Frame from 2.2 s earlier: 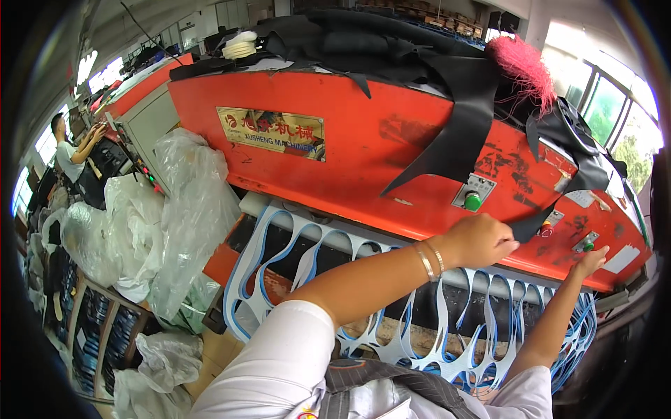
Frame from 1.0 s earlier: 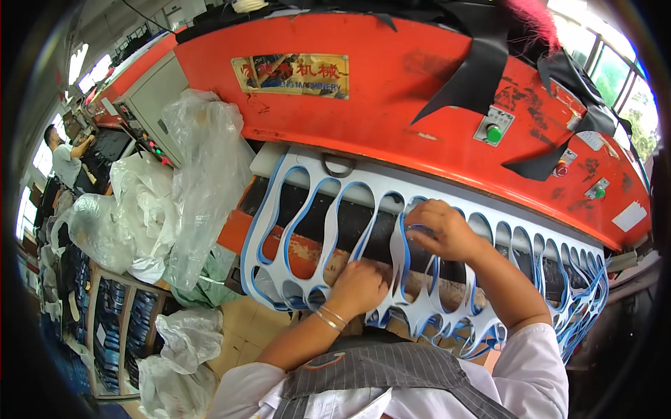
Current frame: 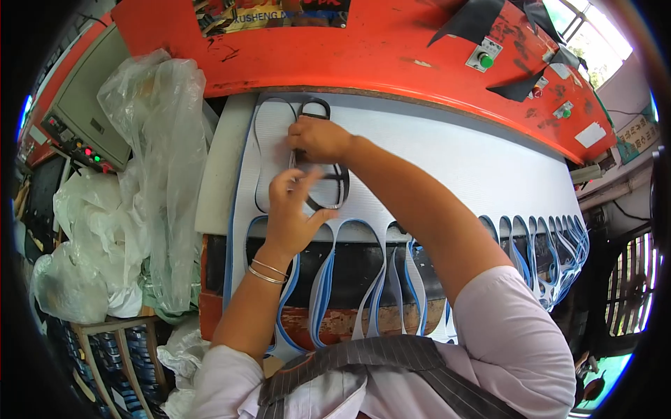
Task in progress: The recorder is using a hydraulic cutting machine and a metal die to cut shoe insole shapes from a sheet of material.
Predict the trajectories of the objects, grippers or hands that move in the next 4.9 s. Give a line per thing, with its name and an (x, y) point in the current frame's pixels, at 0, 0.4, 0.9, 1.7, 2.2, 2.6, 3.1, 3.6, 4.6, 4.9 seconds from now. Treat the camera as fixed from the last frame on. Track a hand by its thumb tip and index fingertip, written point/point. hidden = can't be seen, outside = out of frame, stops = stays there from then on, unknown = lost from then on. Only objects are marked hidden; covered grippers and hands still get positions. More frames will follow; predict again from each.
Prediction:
metal insole-shaped cutting die: (320, 159) (412, 78) (369, 153) (337, 134) (352, 121) (352, 121) (352, 121) (352, 121) (341, 164) (350, 164)
white and blue foam sheet: (409, 194) (409, 194) (409, 194) (445, 145) (496, 150) (496, 150) (484, 187) (470, 166) (437, 220) (437, 220)
white cut insole: (320, 168) (315, 148) (326, 166) hidden hidden hidden hidden hidden (312, 161) (312, 161)
left hand: (333, 206)/(317, 172) (325, 191)/(307, 181) (332, 126)/(334, 111) (315, 106)/(317, 90) (519, 125)/(514, 121) (526, 94)/(512, 99) (452, 191)/(433, 200) (451, 265)/(429, 268) (365, 238)/(359, 233) (382, 223)/(365, 188)
right hand: (305, 160)/(291, 147) (399, 67)/(399, 67) (375, 127)/(386, 122) (364, 180)/(366, 121) (588, 122)/(581, 122) (588, 123)/(585, 124) (502, 220)/(507, 204) (540, 220)/(536, 213) (361, 171)/(338, 163) (357, 174)/(348, 171)

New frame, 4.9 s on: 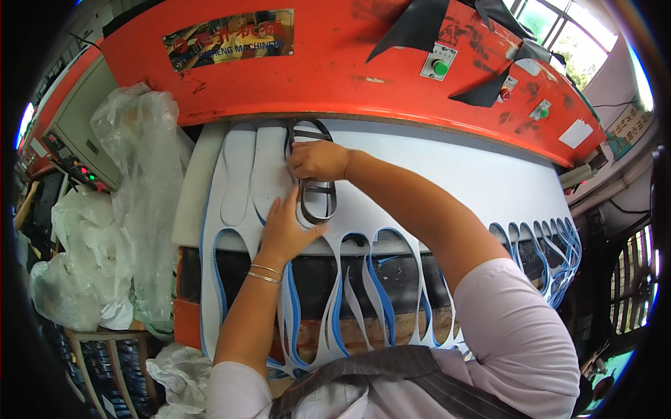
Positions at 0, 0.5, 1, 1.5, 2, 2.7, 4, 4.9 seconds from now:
metal insole-shaped cutting die: (313, 176) (379, 169) (358, 173) (352, 181) hidden hidden (343, 136) (396, 153)
white and blue foam sheet: (383, 209) (383, 209) (383, 209) (409, 200) (480, 234) (533, 225) (395, 165) (395, 165)
white cut insole: (315, 183) (306, 162) (319, 167) (279, 161) stops
left hand: (324, 219)/(306, 188) (324, 180)/(306, 178) (323, 182)/(325, 162) (327, 204)/(330, 184) (434, 170)/(426, 163) (461, 281)/(434, 285) (371, 172)/(363, 168) (365, 119)/(359, 110)
right hand: (307, 179)/(299, 177) (371, 150)/(376, 141) (356, 203)/(363, 160) (357, 231)/(369, 189) (586, 160)/(586, 154) (545, 234)/(532, 232) (352, 133)/(333, 120) (409, 126)/(410, 128)

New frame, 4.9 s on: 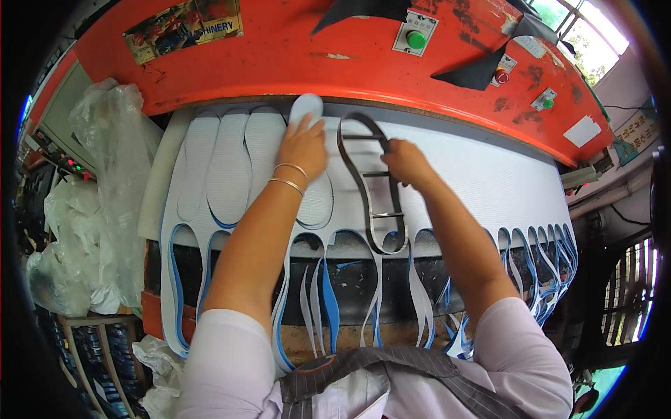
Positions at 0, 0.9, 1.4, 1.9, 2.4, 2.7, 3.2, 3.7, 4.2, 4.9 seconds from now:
metal insole-shaped cutting die: (373, 180) (352, 168) (336, 166) (336, 166) (336, 166) (336, 166) (324, 219) (318, 202) (364, 183) (373, 196)
white and blue foam sheet: (356, 209) (388, 206) (431, 199) (431, 199) (373, 251) (366, 214) (365, 224) stops
white cut insole: (310, 159) (310, 173) hidden hidden hidden hidden (271, 228) stops
white cut insole: hidden hidden hidden hidden hidden hidden hidden (321, 214) (310, 183) (324, 195)
left hand: (326, 145)/(322, 130) (316, 140)/(316, 128) (392, 139)/(383, 131) (433, 163)/(405, 176) (364, 297)/(340, 299) (359, 318)/(333, 317) (327, 303)/(318, 301) (329, 278)/(325, 273) (345, 270)/(323, 253) (328, 198)/(336, 179)
right hand: (386, 156)/(389, 156) (350, 227)/(365, 178) (592, 154)/(586, 143) (572, 178)/(584, 173) (426, 303)/(451, 274) (424, 322)/(443, 295) (326, 253)/(302, 242) (309, 217)/(291, 210) (388, 219)/(383, 220) (372, 195)/(383, 177)

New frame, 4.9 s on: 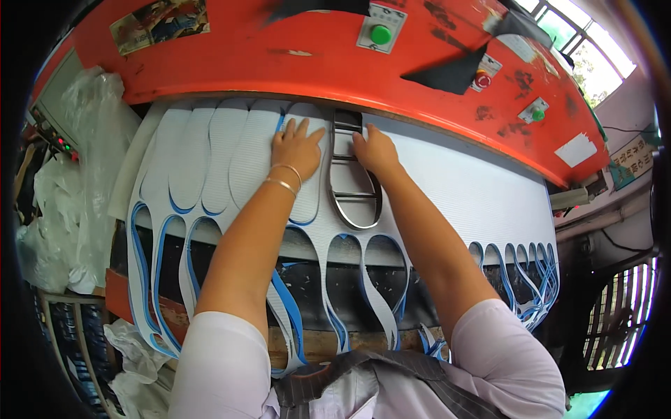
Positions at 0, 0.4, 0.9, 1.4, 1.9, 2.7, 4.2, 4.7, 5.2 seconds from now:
metal insole-shaped cutting die: (353, 168) (342, 174) (340, 190) hidden hidden (381, 99) (357, 114) (415, 148) (407, 151)
white and blue foam sheet: (351, 215) (347, 223) (381, 229) (489, 245) (498, 275) (430, 138) (421, 134) (421, 134) (442, 173)
white cut insole: (304, 166) (304, 122) stops
left hand: (306, 147)/(316, 132) (304, 193)/(311, 174) (303, 195)/(307, 177) (460, 63)/(436, 72) (399, 303)/(360, 298) (369, 163)/(345, 167) (360, 153)/(348, 121) (363, 119)/(364, 107) (360, 118)/(359, 104)
right hand: (350, 147)/(362, 136) (340, 237)/(353, 189) (363, 231)/(377, 175) (586, 126)/(592, 137) (477, 330)/(482, 293) (456, 191)/(454, 182) (355, 92)/(358, 91) (443, 130)/(445, 139) (503, 181)/(510, 189)

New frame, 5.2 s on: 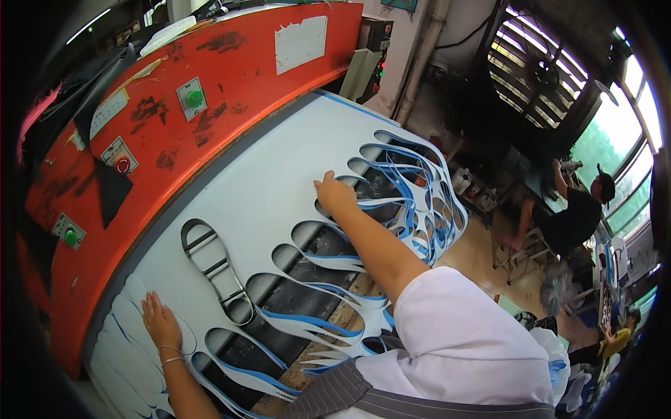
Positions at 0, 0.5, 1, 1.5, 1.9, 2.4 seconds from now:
metal insole-shaped cutting die: (216, 271) (233, 279) (182, 303) (176, 314) (175, 336) hidden
white and blue foam sheet: (262, 241) (236, 303) (236, 303) (230, 324) (209, 349) (209, 349)
left hand: (164, 309)/(152, 294) (161, 311)/(156, 298) (156, 313)/(150, 297) (156, 311)/(151, 298) (119, 334)/(123, 329) (237, 353)/(235, 356)
right hand: (316, 183)/(333, 176) (270, 342)/(238, 293) (223, 348)/(194, 315) (218, 345)/(193, 314) (234, 96)/(249, 69) (246, 228)/(228, 200)

